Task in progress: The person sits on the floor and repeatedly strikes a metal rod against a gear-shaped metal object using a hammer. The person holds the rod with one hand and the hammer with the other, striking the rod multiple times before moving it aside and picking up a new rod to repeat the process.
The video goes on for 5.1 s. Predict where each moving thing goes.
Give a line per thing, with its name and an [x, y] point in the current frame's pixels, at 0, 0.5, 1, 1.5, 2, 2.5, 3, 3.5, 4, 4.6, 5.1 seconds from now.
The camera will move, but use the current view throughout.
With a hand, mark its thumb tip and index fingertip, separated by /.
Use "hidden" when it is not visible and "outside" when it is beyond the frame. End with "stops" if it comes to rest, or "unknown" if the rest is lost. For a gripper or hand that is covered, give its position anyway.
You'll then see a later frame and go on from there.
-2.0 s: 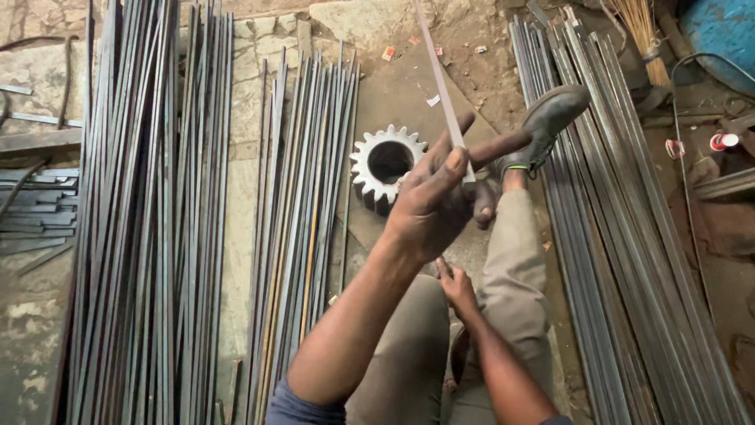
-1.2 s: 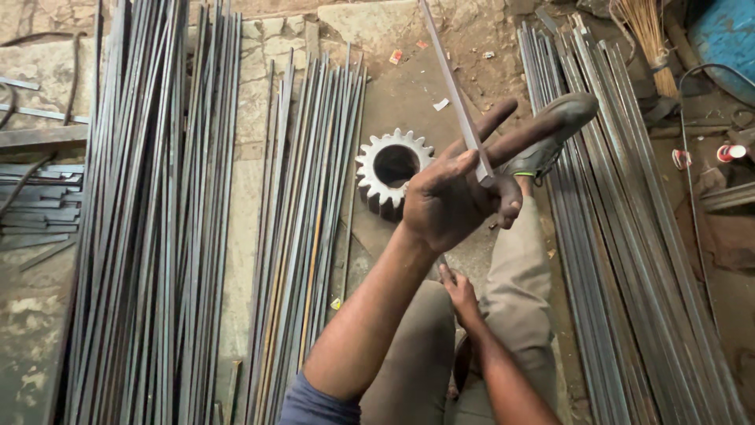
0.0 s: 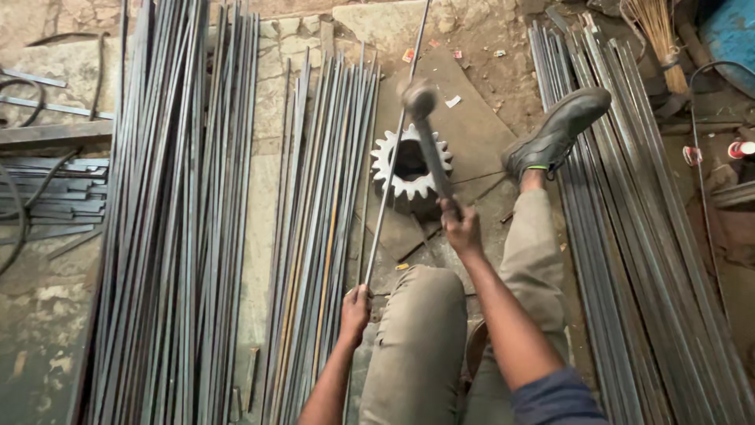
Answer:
long thin square metal rod: [398, 139] [397, 152] [398, 148] [429, 108] [492, 53] [470, 68] [396, 145] [409, 120] [391, 168] [383, 188] [399, 132]
metal-handled hammer: [433, 156] [444, 124] [440, 208] [439, 217] [430, 186] [451, 238] [444, 219] [455, 211] [430, 162] [429, 152] [445, 221]
left hand: [364, 284]/[372, 297] [357, 324]/[364, 337] [354, 321]/[361, 336] [414, 198]/[426, 217] [491, 106]/[520, 126] [469, 126]/[498, 142] [353, 316]/[352, 330] [367, 251]/[374, 261] [340, 307]/[346, 317] [333, 340]/[329, 336] [364, 274]/[352, 253]
right hand: [443, 202]/[441, 206] [454, 183]/[450, 194] [451, 241]/[452, 250] [454, 252]/[459, 258] [458, 255]/[459, 252] [458, 252]/[459, 258] [458, 253]/[458, 264] [471, 254]/[466, 274] [438, 202]/[436, 209] [439, 198]/[440, 210] [451, 255]/[457, 269]

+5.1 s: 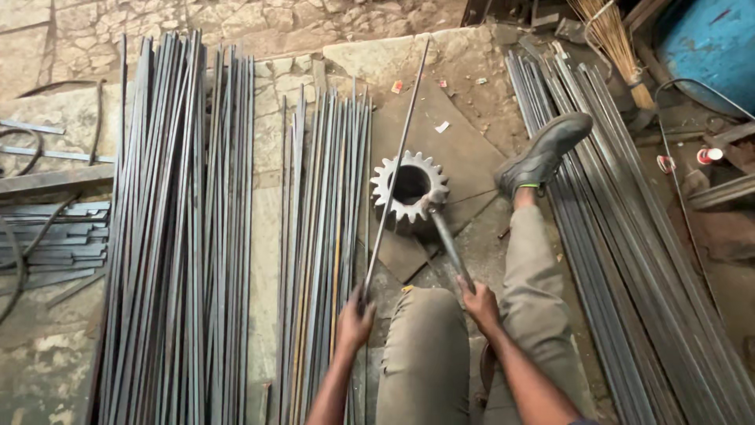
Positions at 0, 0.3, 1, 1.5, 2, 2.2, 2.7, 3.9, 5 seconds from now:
long thin square metal rod: [399, 163] [406, 145] [468, 115] [528, 79] [530, 86] [532, 87] [427, 152] [397, 155] [407, 144]
metal-handled hammer: [449, 246] [446, 250] [454, 266] [432, 228] [436, 233] [431, 225] [447, 245] [436, 169] [454, 230]
left hand: [374, 305]/[360, 284] [380, 289]/[377, 278] [474, 195]/[479, 185] [557, 165]/[575, 151] [549, 154]/[574, 164] [547, 154]/[587, 138] [411, 258]/[417, 270] [378, 270]/[382, 284] [375, 299]/[380, 313]
right hand: [458, 279]/[465, 292] [458, 283]/[465, 292] [460, 282]/[465, 300] [454, 286]/[458, 293] [453, 290]/[460, 298] [456, 288]/[459, 298] [458, 278]/[462, 300] [455, 215]/[452, 234] [473, 261]/[481, 276]

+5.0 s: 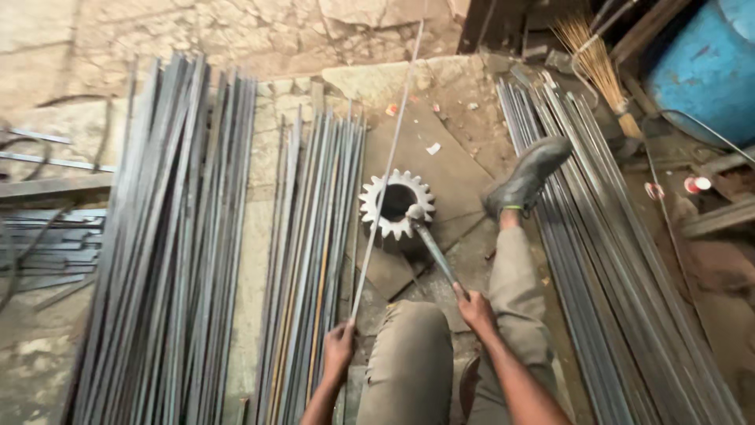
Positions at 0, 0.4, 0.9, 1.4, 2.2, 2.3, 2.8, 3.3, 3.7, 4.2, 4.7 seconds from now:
long thin square metal rod: [389, 165] [396, 168] [459, 108] [467, 112] [382, 169] [378, 176] [372, 210] [373, 207] [394, 228] [487, 238] [493, 243]
metal-handled hammer: [435, 250] [429, 251] [411, 227] [418, 232] [429, 251] [430, 252] [436, 204] [413, 243] [421, 266] [424, 251] [423, 251]
left hand: [354, 318]/[359, 333] [374, 276]/[381, 292] [473, 168]/[498, 177] [484, 164]/[506, 181] [361, 291]/[360, 307] [353, 313]/[353, 324] [336, 406]/[333, 407] [334, 403]/[328, 406] [390, 382]/[391, 374] [500, 288]/[529, 304] [504, 290]/[529, 304]
right hand: [453, 282]/[462, 297] [448, 283]/[455, 299] [451, 289]/[456, 296] [452, 290]/[454, 302] [448, 283]/[453, 306] [448, 282]/[451, 304] [454, 256]/[444, 268] [424, 278]/[431, 290] [435, 299]/[442, 319] [443, 297]/[454, 274] [436, 292]/[447, 283]

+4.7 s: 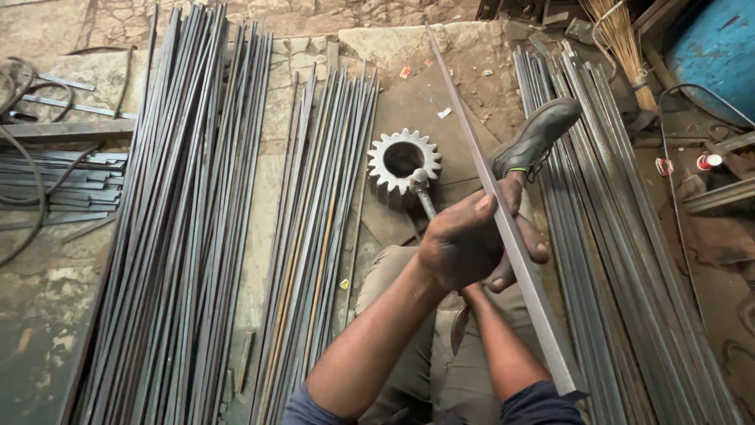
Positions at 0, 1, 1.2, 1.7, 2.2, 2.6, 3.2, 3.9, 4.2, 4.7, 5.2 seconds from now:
long thin square metal rod: [477, 153] [389, 150] [399, 127] [459, 55] [466, 46] [465, 45] [467, 39] [392, 112] stops
metal-handled hammer: [429, 209] [435, 217] [435, 217] [445, 248] [425, 205] [426, 206] [425, 198] [434, 211] [448, 174] [420, 172] [427, 211]
left hand: [482, 195]/[505, 212] [345, 304]/[348, 315] [369, 253]/[371, 266] [467, 138]/[490, 106] [479, 114]/[506, 114] [469, 101]/[497, 117] [473, 98]/[500, 113] [362, 243]/[369, 256] [369, 229]/[374, 244] [371, 226]/[376, 240] [358, 256]/[357, 274]
right hand: [439, 248]/[450, 241] [445, 247]/[447, 269] [445, 249]/[449, 271] [445, 251]/[447, 272] [440, 262]/[447, 270] [439, 264]/[446, 271] [446, 258]/[448, 275] [446, 248]/[447, 272] [458, 224]/[451, 242] [434, 213]/[434, 232] [444, 246]/[445, 263]

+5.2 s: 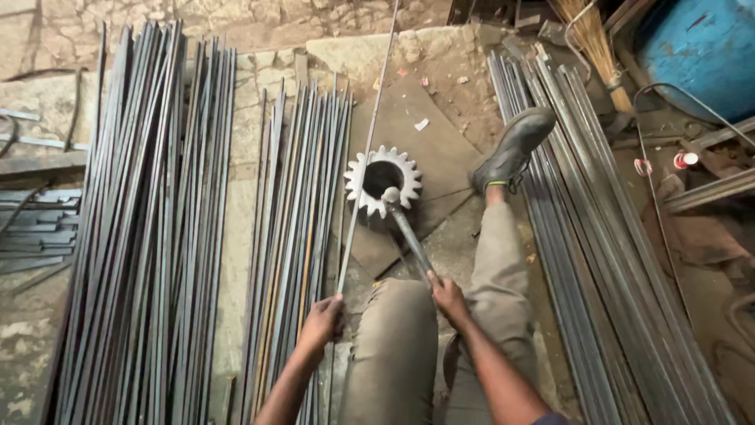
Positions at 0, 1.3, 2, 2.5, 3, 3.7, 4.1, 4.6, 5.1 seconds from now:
long thin square metal rod: [369, 144] [451, 91] [385, 149] [388, 176] [479, 213] [624, 194] [593, 237] [604, 243] hidden
metal-handled hammer: [410, 236] [397, 228] [416, 244] [433, 262] [425, 284] stops
left hand: [341, 294]/[341, 314] [469, 161]/[494, 177] [351, 300]/[356, 305] [323, 306]/[321, 307] [468, 381]/[464, 376] [501, 413]/[494, 399] [500, 406]/[494, 393] [490, 395]/[485, 383] [415, 363]/[413, 356]
right hand: [429, 272]/[432, 289] [419, 280]/[425, 268] [427, 293]/[430, 306] [433, 304]/[436, 301] [469, 227]/[453, 240] [592, 339]/[594, 336] [582, 375]/[588, 376] [602, 376]/[601, 384] [596, 304]/[609, 294]

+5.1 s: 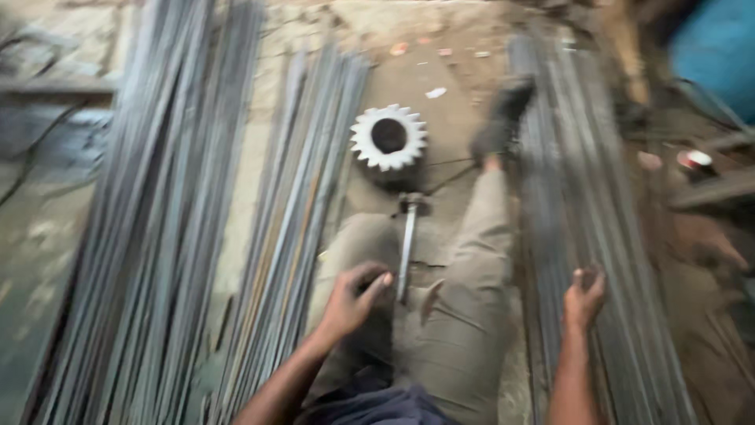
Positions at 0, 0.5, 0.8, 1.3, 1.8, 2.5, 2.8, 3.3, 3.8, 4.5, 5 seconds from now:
metal-handled hammer: [408, 242] [408, 242] [408, 242] [408, 242] [408, 242] [429, 208] stops
long thin square metal rod: hidden hidden hidden hidden hidden [191, 149] [202, 147] [290, 168] [341, 103] [391, 86] [376, 118]
left hand: [388, 277]/[388, 273] [241, 260]/[246, 261] [202, 285]/[196, 289] [190, 296]/[157, 296] [177, 303]/[156, 305] [177, 299]/[161, 298] [181, 297]/[171, 299] [261, 293]/[264, 305] [306, 229]/[306, 236] [337, 197]/[336, 201] [316, 260]/[319, 259]
right hand: [574, 269]/[588, 262] [389, 243]/[391, 243] [377, 249]/[372, 243] [375, 249]/[370, 242] [381, 253]/[377, 245] [442, 231]/[440, 222] [444, 229]/[444, 221] [438, 232]/[439, 225] stops

